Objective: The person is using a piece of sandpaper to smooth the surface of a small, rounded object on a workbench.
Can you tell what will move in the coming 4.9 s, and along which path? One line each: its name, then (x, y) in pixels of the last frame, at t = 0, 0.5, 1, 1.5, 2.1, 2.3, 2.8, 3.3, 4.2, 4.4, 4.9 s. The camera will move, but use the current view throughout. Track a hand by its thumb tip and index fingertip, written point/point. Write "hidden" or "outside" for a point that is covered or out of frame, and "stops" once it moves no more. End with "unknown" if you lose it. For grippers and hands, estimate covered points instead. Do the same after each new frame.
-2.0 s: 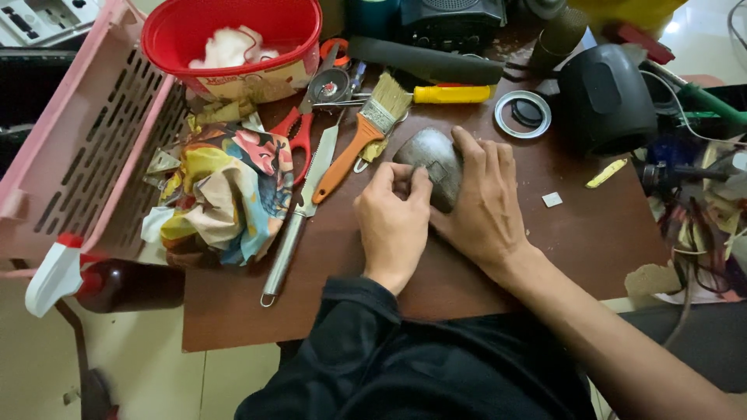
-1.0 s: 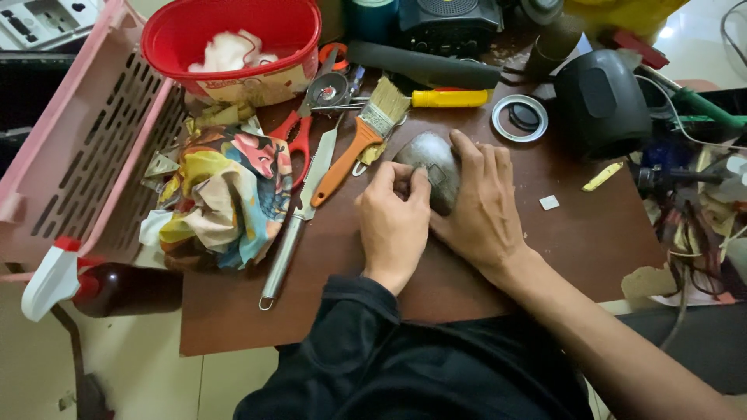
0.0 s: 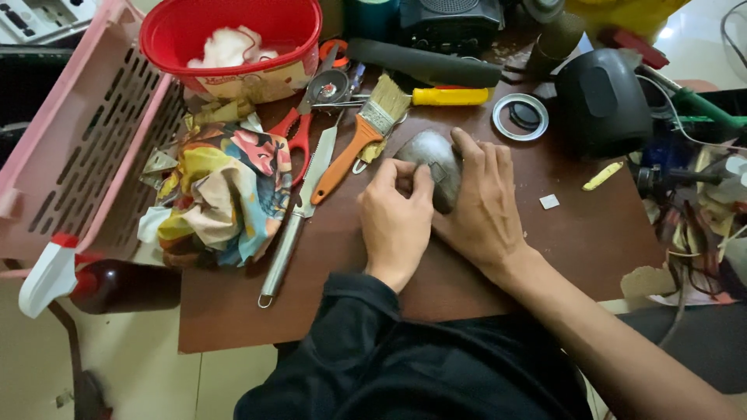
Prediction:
small folded piece of sandpaper: (418, 167) (418, 165) (417, 169) (418, 166) (420, 164) (422, 160) (428, 165) (427, 163) (429, 165) stops
left hand: (423, 170)/(421, 177) (421, 167)/(419, 174) (420, 172)/(417, 176) (426, 177)/(426, 177) (419, 167)/(418, 173) (425, 164)/(421, 172) (431, 167)/(429, 176) (428, 166)/(427, 173) (434, 168)/(432, 177) stops
right hand: (424, 198)/(456, 128) (427, 199)/(455, 130) (420, 198)/(458, 126) (423, 204)/(456, 128) (420, 204)/(455, 129) (420, 203)/(458, 127) (426, 202)/(457, 129) (431, 198)/(456, 129) (437, 197)/(456, 128) (440, 192)/(457, 130) (441, 190)/(456, 129)

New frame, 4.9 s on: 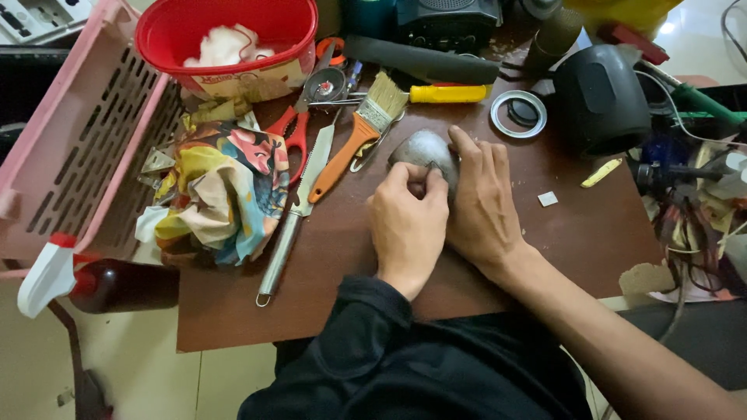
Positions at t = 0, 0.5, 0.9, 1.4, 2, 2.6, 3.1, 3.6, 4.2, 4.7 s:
grey rounded plastic casing: (427, 163) (428, 165) (429, 166) (427, 177) (435, 179) stops
small folded piece of sandpaper: (431, 168) (431, 168) (425, 164) (412, 171) hidden hidden hidden hidden hidden (424, 160)
left hand: (432, 173)/(430, 181) (431, 173)/(429, 182) (427, 167)/(426, 177) (412, 175)/(413, 182) (426, 166)/(422, 170) stops
right hand: (440, 190)/(454, 128) (438, 192)/(455, 130) (432, 197)/(452, 128) (421, 216)/(446, 142) (426, 207)/(436, 154) (421, 211)/(433, 151) stops

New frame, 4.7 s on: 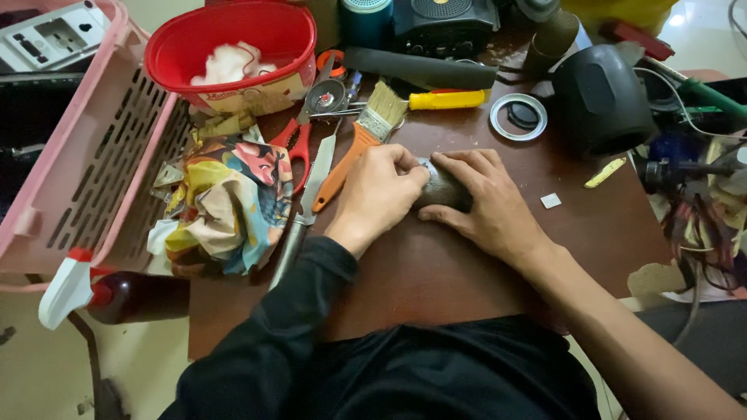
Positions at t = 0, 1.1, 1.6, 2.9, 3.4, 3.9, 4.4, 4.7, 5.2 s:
grey rounded plastic casing: (437, 186) (448, 128) (451, 132) (449, 160) (447, 166) stops
small folded piece of sandpaper: (423, 166) (400, 157) (423, 154) (423, 160) hidden hidden hidden hidden hidden
left hand: (422, 171)/(421, 174) (402, 160)/(405, 163) (422, 159)/(427, 166) (424, 163)/(423, 167) (427, 156)/(423, 160) (420, 154)/(417, 159) stops
right hand: (422, 216)/(431, 155) (444, 148)/(457, 133) (441, 170)/(449, 142) (459, 168)/(466, 127) (434, 199)/(462, 145) stops

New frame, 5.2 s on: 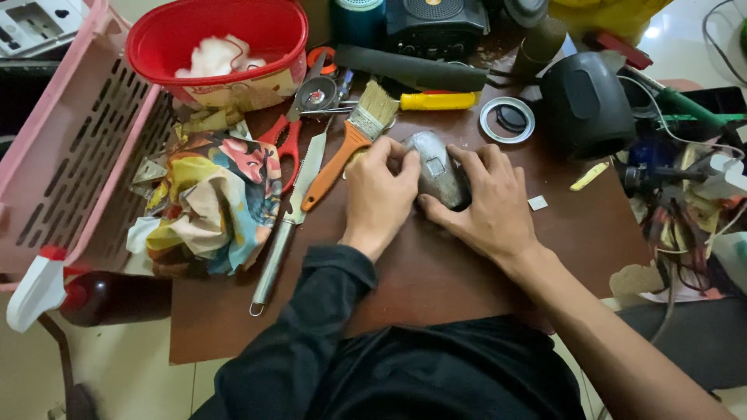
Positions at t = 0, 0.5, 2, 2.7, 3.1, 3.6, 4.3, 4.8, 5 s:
left hand: (414, 156)/(407, 161) (412, 155)/(406, 160) (403, 156)/(401, 162) (399, 155)/(396, 160) (403, 159)/(398, 164) (403, 156)/(396, 163) (406, 158)/(398, 164) (407, 159)/(401, 164) (410, 165)/(406, 170)

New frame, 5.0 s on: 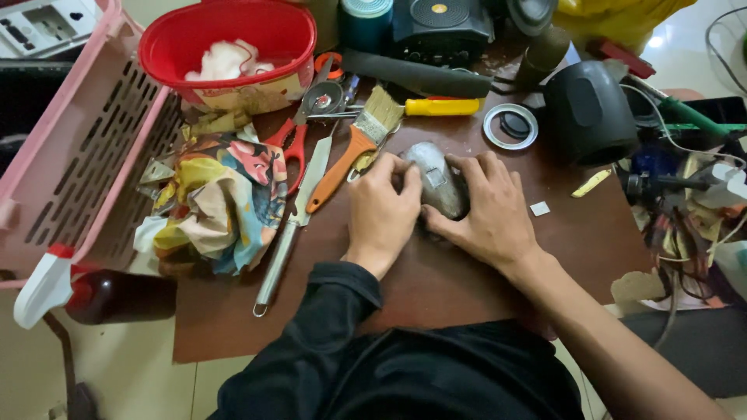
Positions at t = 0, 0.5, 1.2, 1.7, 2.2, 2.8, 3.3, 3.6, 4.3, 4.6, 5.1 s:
grey rounded plastic casing: (435, 181) (434, 180) (435, 191) (443, 183) (428, 179) (427, 194) (427, 191) (430, 187) (453, 181) stops
small folded piece of sandpaper: hidden hidden hidden hidden (396, 169) (399, 165) (397, 164) (400, 156) (388, 149) (396, 160) (413, 170)
left hand: (415, 170)/(411, 174) (411, 167)/(406, 173) (399, 157)/(398, 165) (393, 173)/(389, 175) (403, 172)/(402, 169) (400, 167)/(400, 168) (401, 167)/(405, 171) (399, 159)/(404, 163) (391, 155)/(392, 156) (398, 163)/(401, 162) (415, 173)/(417, 173)
right hand: (421, 214)/(449, 161) (422, 213)/(448, 160) (423, 225)/(447, 170) (458, 214)/(454, 157) (410, 204)/(432, 149) (400, 228)/(419, 166) (402, 221)/(422, 162) (403, 220)/(422, 160) (442, 130)/(431, 137) (441, 156)/(435, 145) (446, 142)/(446, 154)

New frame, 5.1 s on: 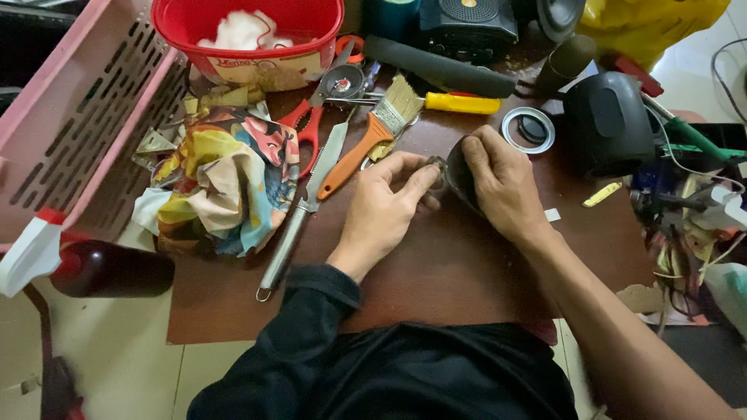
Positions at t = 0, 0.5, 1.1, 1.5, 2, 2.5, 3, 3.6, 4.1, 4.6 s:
right hand: (469, 139)/(466, 152) (462, 142)/(461, 159) (467, 137)/(464, 159) stops

